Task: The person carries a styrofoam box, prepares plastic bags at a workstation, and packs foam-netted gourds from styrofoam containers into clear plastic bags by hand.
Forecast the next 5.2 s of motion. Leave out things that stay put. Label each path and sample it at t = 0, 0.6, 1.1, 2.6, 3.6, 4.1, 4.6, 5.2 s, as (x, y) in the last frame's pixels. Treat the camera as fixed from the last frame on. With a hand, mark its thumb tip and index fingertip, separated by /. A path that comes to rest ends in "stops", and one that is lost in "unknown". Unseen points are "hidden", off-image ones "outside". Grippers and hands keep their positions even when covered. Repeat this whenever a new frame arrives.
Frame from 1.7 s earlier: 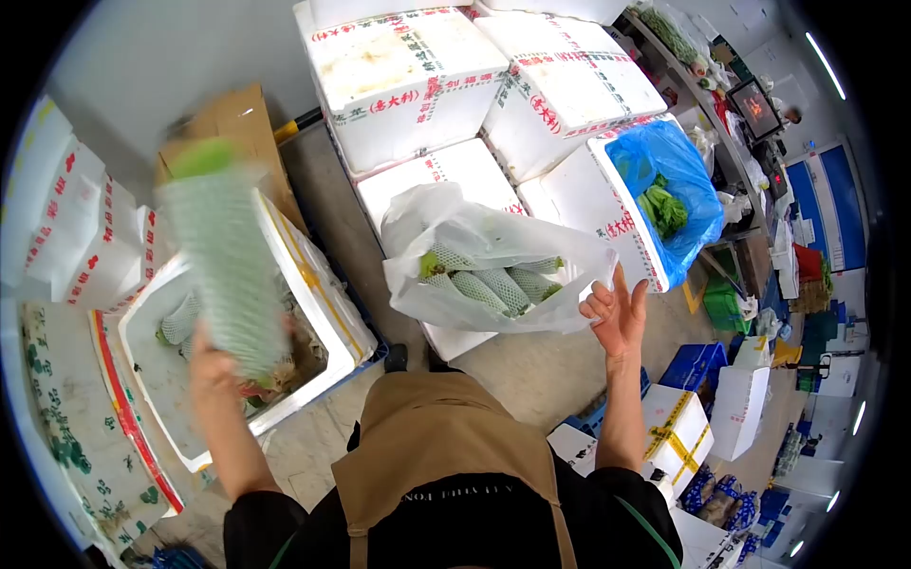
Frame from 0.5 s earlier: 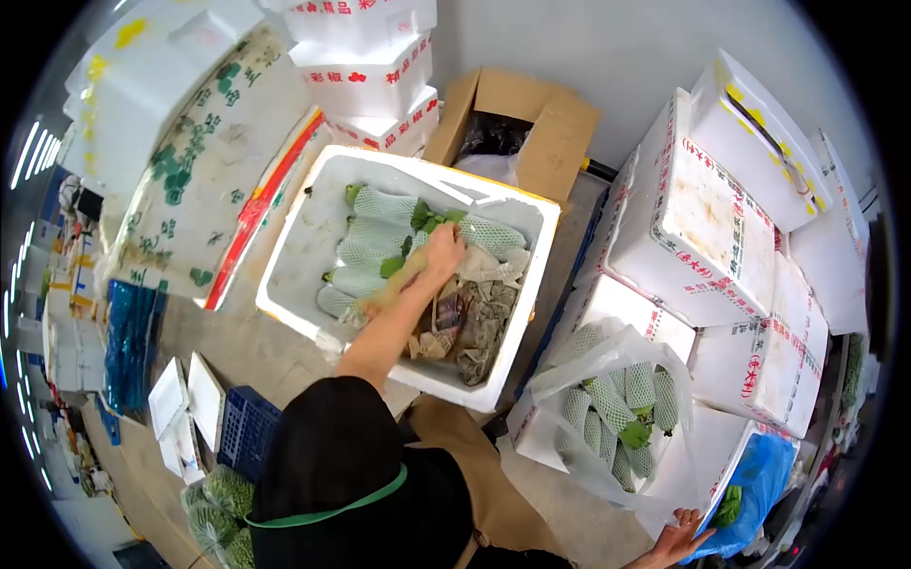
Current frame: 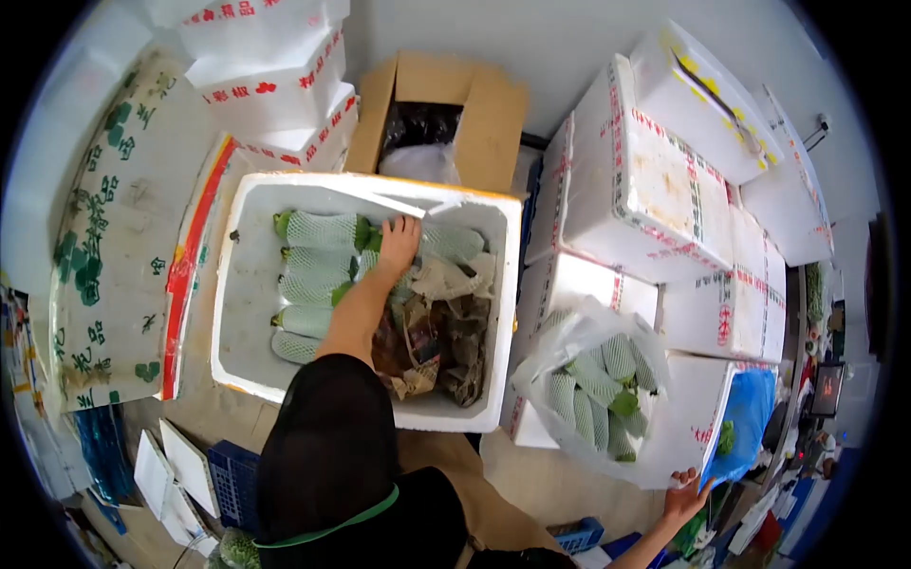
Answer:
translucent plastic bag: (598, 395) (634, 406) (626, 408) (642, 412) (605, 401) (604, 399) (628, 400) (642, 414)
foam-netted green gourd: (446, 242) (381, 234) (614, 404) (586, 405) stops
foam-netted green gourd: hidden hidden hidden (370, 212) (615, 401) stops
foam-netted green gourd: hidden hidden hidden hidden (427, 317) (427, 317) (442, 309) (586, 359)
crumpled stained newspaper: (427, 341) (427, 341) (427, 341) (427, 341) (405, 353) (307, 336) stops
left hand: (407, 247)/(416, 219) (341, 249)/(331, 244) (618, 406)/(619, 376) (382, 288)/(368, 215) (436, 381)/(447, 358) (385, 317)/(390, 290) (452, 336)/(465, 299) (595, 374)/(594, 350)

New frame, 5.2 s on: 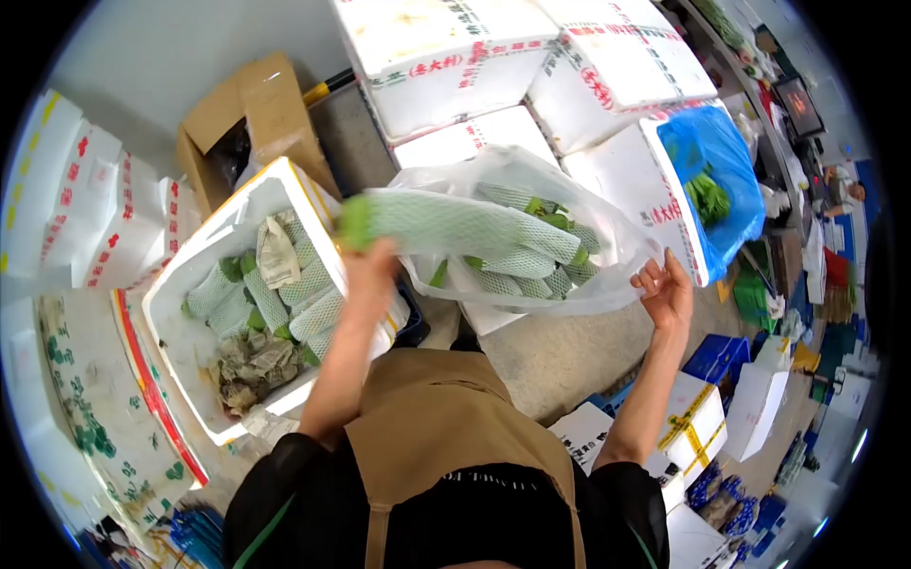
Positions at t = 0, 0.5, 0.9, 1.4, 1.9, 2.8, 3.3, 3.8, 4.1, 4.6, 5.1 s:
translucent plastic bag: (520, 239) (494, 245) (501, 243) (515, 241) (530, 230) (512, 239) (513, 235) (511, 247) (515, 249) (510, 249) (519, 248)
foam-netted green gourd: (434, 226) (534, 236) (534, 236) (534, 236) hidden hidden hidden hidden hidden hidden hidden
foam-netted green gourd: (316, 316) (316, 316) (313, 302) (425, 290) (535, 233) (535, 233) hidden hidden hidden hidden hidden
foam-netted green gourd: (322, 343) (322, 343) (322, 343) (322, 343) (322, 343) (307, 328) (505, 256) (529, 232) stops
foam-netted green gourd: (266, 297) (266, 297) (266, 297) (266, 297) (266, 297) (266, 297) (266, 297) (266, 297) (258, 290) (252, 302) (375, 260)
left hand: (391, 244)/(381, 222) (318, 293)/(300, 276) (328, 314)/(308, 290) (429, 257)/(440, 253) (461, 137)/(431, 132) (295, 342)/(275, 332) (455, 302)/(453, 252) (268, 271)/(255, 269) (273, 300)/(252, 299) (254, 310)/(240, 305) (375, 259)/(351, 185)
right hand: (670, 250)/(664, 251) (668, 243)/(669, 260) (666, 248)/(660, 249) (665, 254)/(661, 254) (696, 256)/(687, 255) (682, 250)/(672, 250) (681, 257)/(674, 255) (677, 250)/(673, 254) (674, 249)/(667, 254) (667, 250)/(657, 252) (666, 263)/(659, 258)

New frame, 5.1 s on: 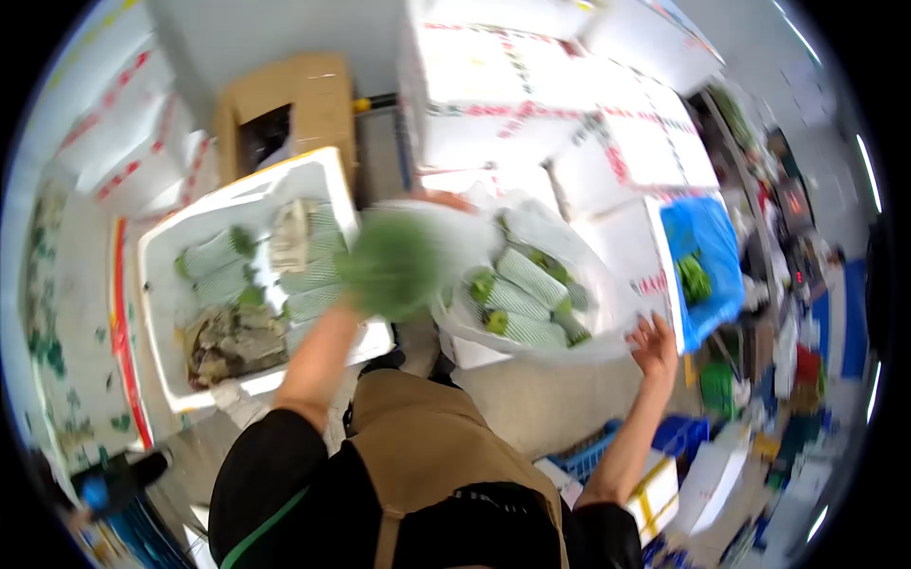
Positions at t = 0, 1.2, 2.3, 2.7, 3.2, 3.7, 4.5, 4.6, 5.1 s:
translucent plastic bag: (530, 284) (519, 281) (514, 281) (510, 288) (518, 280) (520, 288) (532, 297) (530, 299) (546, 305)
foam-netted green gourd: (416, 256) (533, 277) hidden hidden hidden hidden hidden hidden hidden
foam-netted green gourd: (212, 253) (210, 260) (525, 305) stops
foam-netted green gourd: (313, 303) (313, 303) (313, 303) (313, 303) (326, 311) (317, 289) (532, 281) stops
foam-netted green gourd: (310, 334) (310, 334) (310, 334) (310, 334) (310, 334) (310, 334) (322, 329) (328, 331) (325, 249)
left hand: (445, 241)/(439, 175) (216, 241)/(233, 237) (508, 270)/(514, 254) (288, 291)/(279, 294) (319, 326)/(305, 301) (297, 338)/(292, 300) (310, 349)/(313, 310) (315, 349)/(314, 310) (286, 246)/(305, 222)
right hand: (655, 314)/(650, 312) (660, 321)/(655, 318) (660, 313)/(658, 323) (653, 312)/(645, 312) (634, 314)/(630, 315) (644, 319)/(639, 319) (634, 325)/(630, 329) stops

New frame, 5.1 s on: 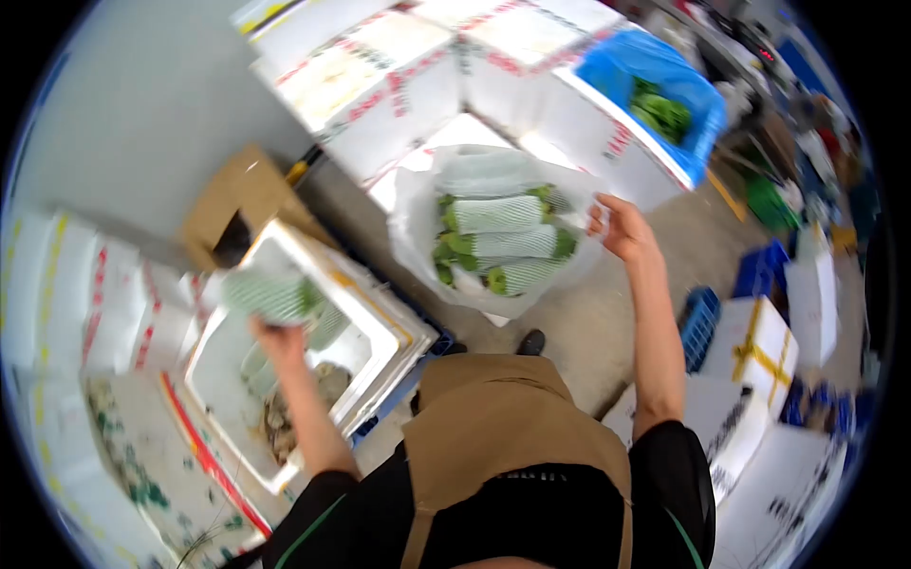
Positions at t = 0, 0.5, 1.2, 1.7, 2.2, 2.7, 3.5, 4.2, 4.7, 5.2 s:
translucent plastic bag: (495, 228) (526, 214) (539, 194) (591, 179) (765, 208) (800, 303) (793, 169) (823, 131) (831, 111) (832, 107)
foam-netted green gourd: (268, 296) (540, 238) (572, 241) hidden hidden hidden hidden hidden hidden hidden
left hand: (254, 311)/(263, 287) (526, 250)/(528, 253) (423, 190)/(424, 206) (537, 183)/(542, 229) (751, 212)/(751, 276) (815, 252)/(814, 284) (830, 186)/(829, 190) (828, 118)/(830, 123) unknown
right hand: (598, 196)/(597, 198) (619, 194)/(616, 194) (622, 221)/(615, 231) (625, 218)/(630, 239) (813, 282)/(784, 285) (815, 386)/(801, 403) (846, 267)/(841, 266) (853, 180)/(847, 179) unknown

